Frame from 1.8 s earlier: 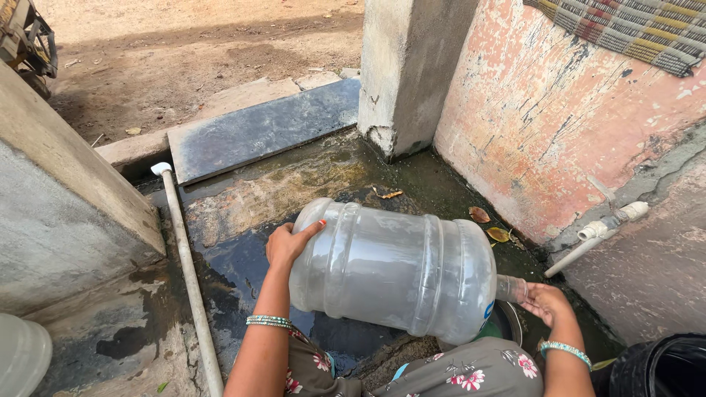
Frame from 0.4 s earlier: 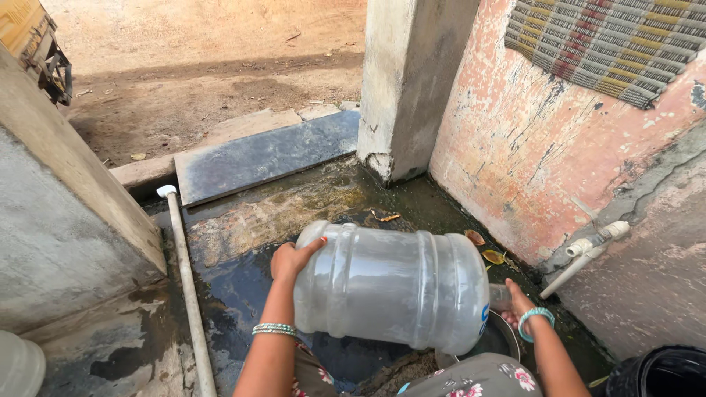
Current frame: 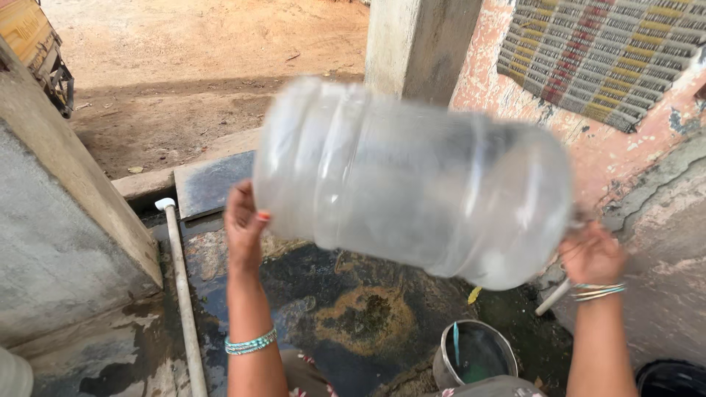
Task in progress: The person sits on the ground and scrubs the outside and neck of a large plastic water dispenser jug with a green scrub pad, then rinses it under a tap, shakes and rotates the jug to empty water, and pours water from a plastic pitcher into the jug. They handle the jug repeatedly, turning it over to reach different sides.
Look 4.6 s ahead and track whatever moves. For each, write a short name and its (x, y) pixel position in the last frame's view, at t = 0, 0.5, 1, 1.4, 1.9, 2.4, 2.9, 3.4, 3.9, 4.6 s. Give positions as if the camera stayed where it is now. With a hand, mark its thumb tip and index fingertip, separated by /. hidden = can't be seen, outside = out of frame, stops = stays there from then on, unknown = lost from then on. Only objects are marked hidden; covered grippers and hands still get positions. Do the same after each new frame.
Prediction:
large clear plastic water jug: (414, 185) (399, 264) (406, 206) (397, 230) (409, 241) (399, 238) (408, 231) (401, 230) (403, 226) (383, 285)
left hand: (278, 213)/(268, 183) (318, 218)/(281, 218) (258, 244)/(240, 199) (289, 232)/(251, 213) (294, 230)/(281, 216) (288, 229)/(265, 211) (281, 238)/(267, 214) (297, 228)/(269, 208) (278, 233)/(259, 209) (303, 237)/(272, 246)
right hand: (592, 227)/(583, 231) (541, 250)/(526, 259) (601, 249)/(589, 249) (562, 250)/(544, 249) (563, 255)/(549, 256) (564, 252)/(536, 256) (586, 246)/(557, 247) (574, 253)/(555, 251) (574, 256)/(559, 257) (516, 272)/(507, 294)

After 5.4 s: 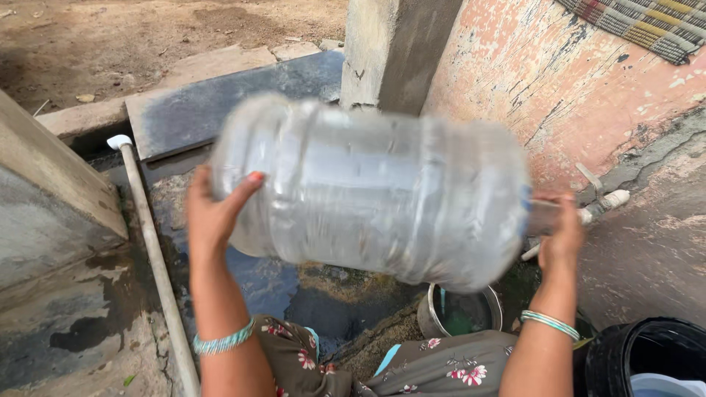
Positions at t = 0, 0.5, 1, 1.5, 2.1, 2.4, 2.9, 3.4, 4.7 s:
large clear plastic water jug: (373, 193) (392, 174) (388, 171) (388, 194) (384, 188) (372, 238) (395, 179) (371, 236) (400, 147)
left hand: (263, 183)/(225, 165) (265, 183)/(235, 151) (247, 183)/(213, 150) (268, 179)/(250, 167) (262, 173)/(244, 166) (286, 193)/(253, 197) (251, 223)/(202, 154) (283, 188)/(246, 191) (184, 200)/(199, 151)
right hand: (564, 204)/(542, 210) (588, 205)/(568, 191) (589, 205)/(550, 198) (555, 198)/(536, 209) (558, 207)/(536, 211) (513, 215)/(499, 237) (607, 206)/(581, 196) (511, 210)/(499, 230) (617, 217)/(590, 199)

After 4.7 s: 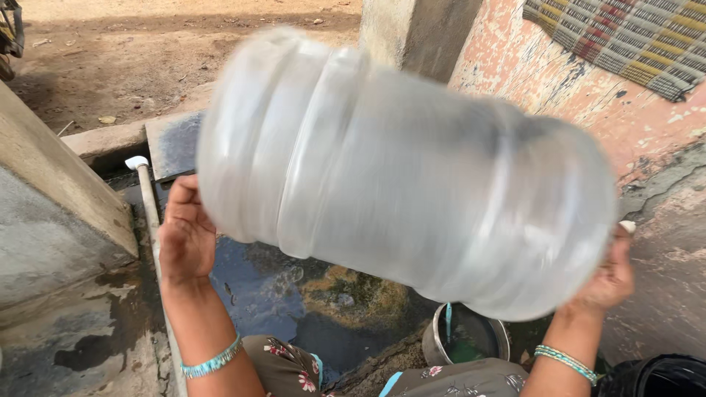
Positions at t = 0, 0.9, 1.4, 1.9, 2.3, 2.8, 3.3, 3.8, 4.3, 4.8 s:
large clear plastic water jug: (406, 176) (407, 211) (641, 262) (673, 223) (636, 229) (623, 249) (637, 217) outside (673, 218) (549, 190)
left hand: (201, 224)/(216, 177) (313, 191)/(275, 161) outside unknown
right hand: (620, 249)/(593, 230) (568, 252)/(540, 251) (494, 328)/(466, 310) (522, 293)/(498, 274) (528, 283)/(508, 265) (536, 297)/(519, 279) (527, 291)/(514, 274) (536, 262)/(524, 248) (518, 276)/(503, 264) (516, 285)/(502, 272)

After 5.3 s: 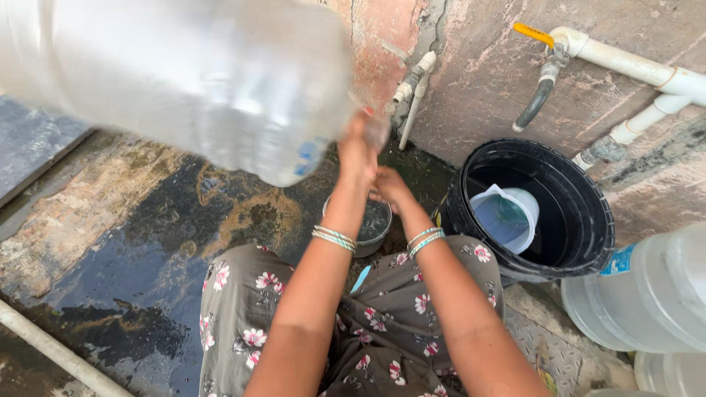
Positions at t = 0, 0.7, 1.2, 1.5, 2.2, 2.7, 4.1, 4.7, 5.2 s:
large clear plastic water jug: (182, 77) (262, 194) (269, 190) stops
white plastic pitcher: (504, 218) (504, 218) (524, 210) (513, 208) (476, 104) (288, 75) (268, 62) (569, 197) (544, 195)
left hand: (363, 111)/(364, 110) (224, 151)/(266, 129) (233, 147)/(276, 164) (233, 162)/(245, 167) (301, 170)/(250, 139) (295, 166)/(262, 146) (255, 167)/(230, 155) (213, 178)/(206, 171) (252, 178)/(217, 162)
right hand: (365, 174)/(360, 171) (482, 193)/(489, 159) (543, 204)/(547, 190) (540, 203)/(547, 196) (527, 91)/(528, 81) (344, 40)/(335, 30) (300, 52)/(285, 30) (589, 178)/(595, 176) (579, 194)/(585, 183)

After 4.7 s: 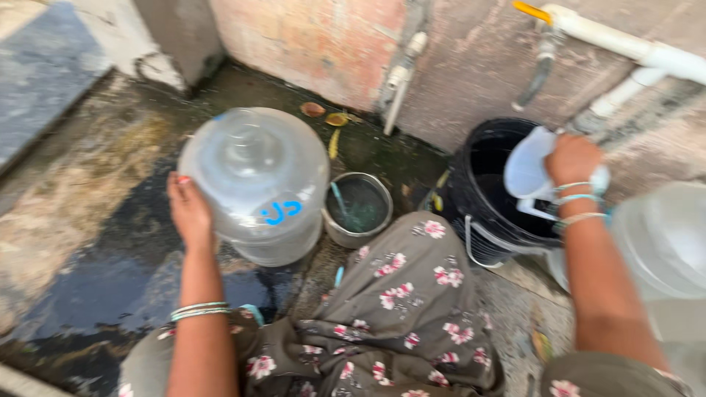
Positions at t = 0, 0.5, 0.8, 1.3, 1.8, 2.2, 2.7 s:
white plastic pitcher: (546, 171) (522, 171) (526, 147) (300, 64) (258, 42) (297, 42) (516, 136)
left hand: (184, 178)/(174, 171) (229, 176)/(187, 160) (244, 171)/(201, 152) (252, 171)/(211, 150) (256, 170)/(215, 148) (216, 171)/(194, 164) (200, 183)/(186, 177)
right hand: (560, 151)/(565, 149) (552, 166)/(556, 156) (562, 135)/(569, 122) (337, 31)/(322, 8) (267, 20)/outside (308, 21)/(286, 1) (549, 133)/(558, 129)

